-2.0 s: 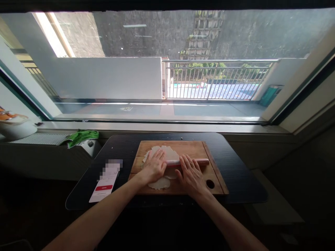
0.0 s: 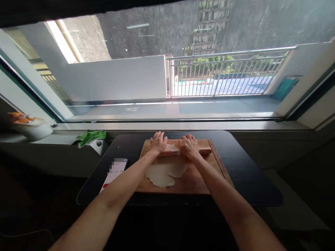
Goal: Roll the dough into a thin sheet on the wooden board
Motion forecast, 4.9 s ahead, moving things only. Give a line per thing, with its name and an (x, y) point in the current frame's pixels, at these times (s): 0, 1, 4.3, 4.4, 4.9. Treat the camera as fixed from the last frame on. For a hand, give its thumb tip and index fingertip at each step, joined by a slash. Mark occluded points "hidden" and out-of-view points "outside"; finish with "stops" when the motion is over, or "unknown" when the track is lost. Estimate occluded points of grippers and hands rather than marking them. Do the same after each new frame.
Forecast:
wooden rolling pin: (184, 151) (206, 154) hidden hidden (196, 164)
left hand: (164, 139)/(164, 135) (173, 164)/(180, 154) (171, 187)/(169, 181) (169, 183)/(168, 181) (160, 176)/(160, 176)
right hand: (180, 140)/(182, 141) (204, 150)/(204, 152) unknown

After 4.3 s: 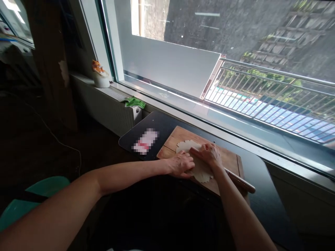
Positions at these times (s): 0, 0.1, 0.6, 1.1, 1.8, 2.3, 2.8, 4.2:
wooden rolling pin: hidden hidden (219, 170) (219, 163) (214, 166) (214, 160) (212, 163) (214, 158)
left hand: (190, 175)/(189, 169) (189, 171)/(188, 169) (184, 161)/(183, 161) stops

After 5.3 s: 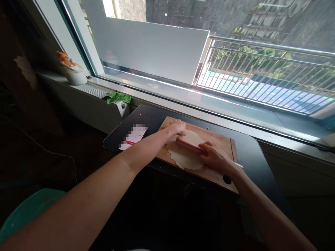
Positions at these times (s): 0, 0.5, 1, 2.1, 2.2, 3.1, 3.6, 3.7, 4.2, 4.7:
wooden rolling pin: (207, 153) (212, 150) (218, 146) (205, 156) (205, 154) (198, 155) (199, 158) (200, 154) (203, 153) (204, 151)
pale sheet of dough: (186, 150) hidden hidden (177, 147) (178, 148) (181, 149) stops

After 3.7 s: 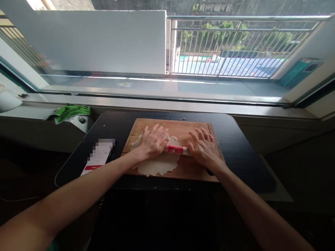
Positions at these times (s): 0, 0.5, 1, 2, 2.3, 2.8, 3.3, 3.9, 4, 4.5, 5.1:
wooden rolling pin: (180, 150) (183, 148) (183, 145) (183, 137) (179, 137) (171, 142) (170, 142) (172, 133) (171, 132) (172, 131) (171, 134)
left hand: (166, 138)/(167, 129) (168, 136)/(168, 128) (167, 132)/(167, 124) (166, 123)/(164, 120) (151, 114)/(152, 119) (156, 140)/(157, 131) (157, 132)/(157, 124) (157, 123)/(156, 115) (156, 116)/(153, 109) (157, 118)/(154, 111) (157, 122)/(156, 116)
right hand: (189, 140)/(190, 132) (188, 137)/(188, 130) (188, 134)/(188, 128) (188, 125)/(190, 124) (185, 131)/(188, 137) (174, 135)/(173, 132) (173, 135)/(172, 128) (175, 122)/(176, 117) (175, 116)/(178, 112) (176, 116)/(178, 113) (174, 123)/(175, 118)

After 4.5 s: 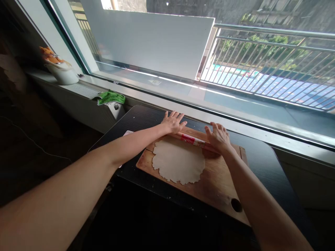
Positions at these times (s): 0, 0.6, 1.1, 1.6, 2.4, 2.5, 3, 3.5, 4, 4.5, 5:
wooden rolling pin: (197, 142) (196, 145) (195, 146) (194, 144) (195, 137) (194, 141) (195, 140) (194, 148) (198, 148) (195, 153) (193, 154)
left hand: (186, 124)/(184, 116) (185, 128)/(185, 121) (185, 132)/(186, 124) (185, 134)/(190, 126) (187, 123)/(186, 116) (186, 128)/(187, 121) (186, 127)/(186, 121) (179, 141)/(180, 129) (186, 128)/(185, 126) (183, 142)/(181, 132) (181, 143)/(180, 135)
right hand: (206, 128)/(209, 124) (203, 135)/(205, 129) (200, 138)/(202, 131) (199, 136)/(202, 130) (200, 128)/(203, 123) (198, 135)/(199, 128) (199, 134)/(200, 127) (195, 150)/(199, 140) (209, 137)/(206, 135) (202, 151)/(203, 144) (198, 156)/(203, 145)

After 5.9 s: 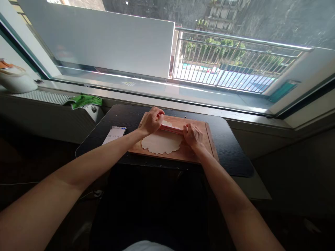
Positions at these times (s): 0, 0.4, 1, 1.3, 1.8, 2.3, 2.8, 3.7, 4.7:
wooden rolling pin: (176, 130) (196, 131) (194, 134) (196, 135) (197, 135) (197, 134) (197, 134) (194, 134) (178, 136)
pale sheet of dough: (162, 139) (162, 138) (160, 136) (161, 135) (164, 141) (163, 141) (157, 135) (156, 135) (163, 144)
left hand: (162, 115)/(165, 116) (176, 152)/(180, 141) (179, 151)/(180, 141) (172, 145)/(174, 143) (169, 130)/(168, 126) (164, 131)/(162, 128) (170, 138)/(170, 138) (165, 145)/(164, 143) (170, 130)/(171, 122)
right hand: (185, 125)/(186, 127) (213, 128)/(212, 134) (212, 134)/(211, 137) (211, 134)/(211, 137) (212, 134)/(211, 138) (211, 135)/(210, 139) (211, 135)/(209, 138) (211, 135)/(210, 139) (186, 128)/(186, 126)

